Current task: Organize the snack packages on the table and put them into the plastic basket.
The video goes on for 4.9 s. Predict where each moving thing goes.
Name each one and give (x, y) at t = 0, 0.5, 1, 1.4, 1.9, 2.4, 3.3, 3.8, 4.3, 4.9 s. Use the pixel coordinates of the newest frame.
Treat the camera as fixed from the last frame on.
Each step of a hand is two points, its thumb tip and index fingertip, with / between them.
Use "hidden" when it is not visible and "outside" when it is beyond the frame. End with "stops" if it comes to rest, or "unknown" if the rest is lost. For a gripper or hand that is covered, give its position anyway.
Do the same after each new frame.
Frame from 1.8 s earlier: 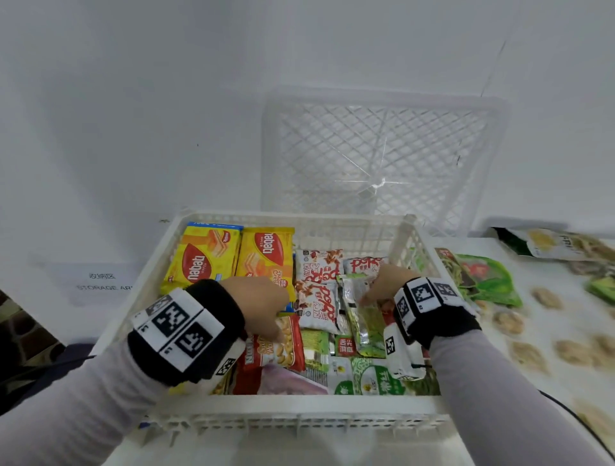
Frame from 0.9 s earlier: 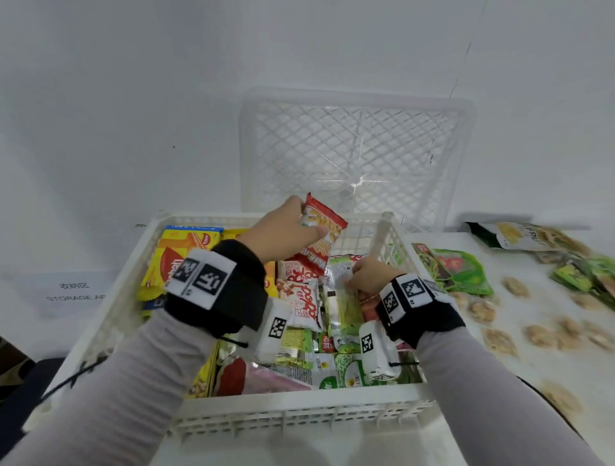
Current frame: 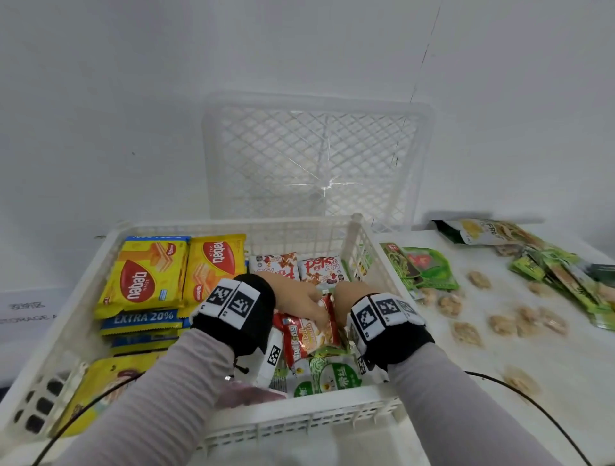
red and orange snack packet: (307, 334) (312, 231) (324, 265) (318, 266) (312, 263) (316, 263) (322, 267) stops
left hand: (329, 323)/(318, 311) (315, 227)/(303, 227) (310, 277)/(304, 270) (305, 272)/(306, 260) (293, 289)/(284, 254) (289, 293)/(283, 257) (318, 217)/(312, 206) (444, 204)/(430, 185) (560, 263)/(541, 243) (542, 276)/(547, 248)
right hand: (337, 308)/(339, 303) (317, 234)/(317, 238) (344, 250)/(351, 243) (331, 265)/(329, 263) (315, 286)/(321, 251) (304, 286)/(319, 251) (332, 241)/(341, 230) (463, 223)/(458, 204) (568, 293)/(567, 263) (577, 285)/(581, 272)

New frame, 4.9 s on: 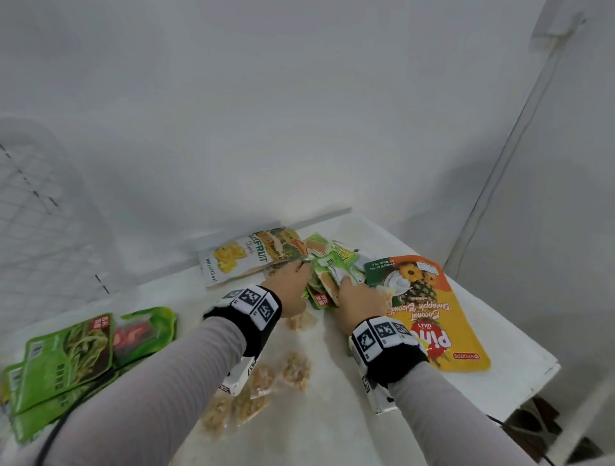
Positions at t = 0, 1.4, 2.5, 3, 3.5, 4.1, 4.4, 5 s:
green vegetable snack pouch: hidden (292, 313) outside hidden outside outside outside hidden
green and silver pandan cake packet: hidden (328, 297) (240, 238) outside outside outside outside outside
left hand: (301, 301)/(311, 260) (300, 299)/(292, 292) (54, 267)/(57, 261) outside outside outside outside unknown
right hand: (341, 300)/(350, 279) (335, 325)/(335, 296) (220, 250)/(221, 234) outside outside outside outside outside

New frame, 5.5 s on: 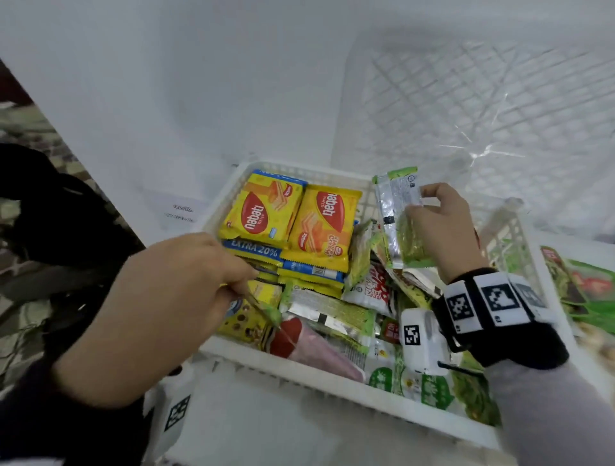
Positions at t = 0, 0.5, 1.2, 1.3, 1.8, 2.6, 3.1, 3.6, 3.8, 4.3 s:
green vegetable snack pouch: (264, 309) (267, 308) (256, 304) (260, 301) (264, 307) (272, 333) stops
green and silver pandan cake packet: (402, 218) (392, 228) (327, 302) (320, 326) (311, 340) (326, 348) stops
green and silver pandan cake packet: hidden hidden hidden hidden hidden hidden (421, 259) (429, 261) (429, 256) (346, 281)
green and silver pandan cake packet: hidden hidden hidden hidden hidden (373, 258) (354, 277) (363, 265) (378, 249) (326, 230)
left hand: (233, 305)/(249, 301) (258, 290)/(267, 285) (262, 316)/(246, 290) (258, 324)/(249, 287) (257, 329)/(259, 278) (322, 307)/(347, 244) (401, 261)/(402, 240) (402, 236)/(409, 238) (403, 225)/(404, 225) (329, 214)/(347, 221)
right hand: (410, 207)/(410, 192) (398, 213)/(397, 200) (333, 288)/(298, 270) (329, 310)/(293, 296) (318, 344)/(283, 327) (419, 233)/(404, 226) (424, 274)/(420, 256) (434, 257)/(432, 254) (435, 250)/(425, 245) (360, 270)/(355, 276)

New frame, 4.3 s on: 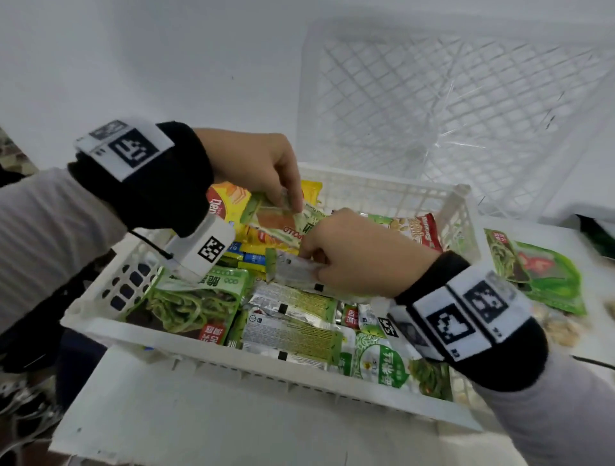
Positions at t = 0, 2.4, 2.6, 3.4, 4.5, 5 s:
green and silver pandan cake packet: (296, 270) (305, 305) stops
green and silver pandan cake packet: (281, 221) (299, 346) (285, 342) stops
green and silver pandan cake packet: hidden (349, 246) (349, 246) (379, 274) (407, 367) (397, 371)
green and silver pandan cake packet: hidden (319, 246) (319, 246) (347, 259) (365, 240) (353, 275)
right hand: (313, 259)/(310, 265) (315, 350)/(294, 350) (310, 311)/(314, 311) (366, 244)/(384, 254) (398, 352)/(402, 347) (410, 309)/(406, 306)

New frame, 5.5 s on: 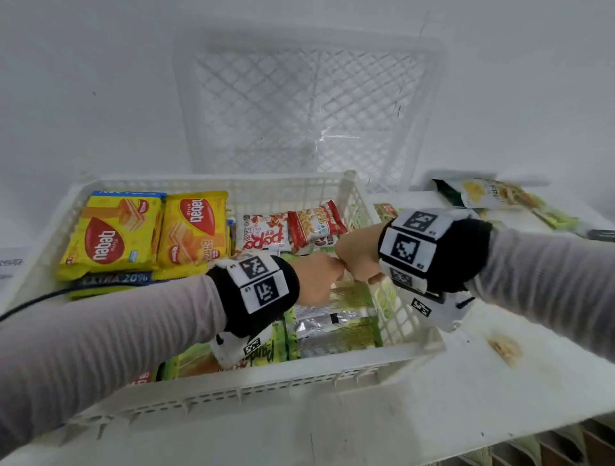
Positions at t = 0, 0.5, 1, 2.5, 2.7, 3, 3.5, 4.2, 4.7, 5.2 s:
red and orange snack packet: (316, 224) (316, 224) (316, 224) (295, 224) (295, 226) (319, 226) stops
bunch of green cake packets: (511, 241) (511, 241) (511, 241) (511, 241) (511, 241) (511, 241) (511, 241) (511, 241) (503, 237) (549, 194)
green vegetable snack pouch: hidden hidden hidden hidden hidden hidden hidden hidden (389, 242) (374, 226)
left hand: (324, 286)/(341, 279) (297, 326)/(326, 307) (295, 236)/(301, 246) unknown
right hand: (357, 273)/(356, 271) (353, 323)/(329, 297) (327, 209)/(320, 205) (294, 246)/(297, 226) (294, 243)/(294, 230) (289, 220)/(288, 199) (379, 239)/(367, 206) (535, 256)/(520, 243) (497, 256)/(494, 228) (549, 202)/(555, 209)

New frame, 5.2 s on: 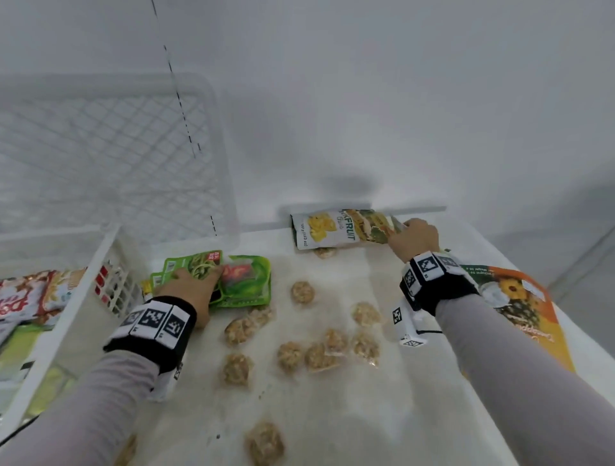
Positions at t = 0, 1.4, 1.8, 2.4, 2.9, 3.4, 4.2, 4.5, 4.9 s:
bunch of green cake packets: (396, 227) (428, 231) (402, 198) (15, 228) outside (13, 316) (13, 316) (13, 316) hidden
green vegetable snack pouch: (194, 267) (153, 218) (71, 179) outside outside outside outside outside outside
green vegetable snack pouch: (161, 282) (147, 228) (61, 203) outside outside outside outside outside outside
green and white snack pouch: hidden hidden (11, 260) hidden hidden outside outside outside hidden
left hand: (204, 317)/(222, 263) (150, 226)/(159, 198) (59, 192)/(73, 172) outside outside outside outside outside outside
right hand: (396, 236)/(403, 244) (413, 223)/(435, 239) (376, 190)/(403, 199) outside outside outside outside outside outside/(14, 371)

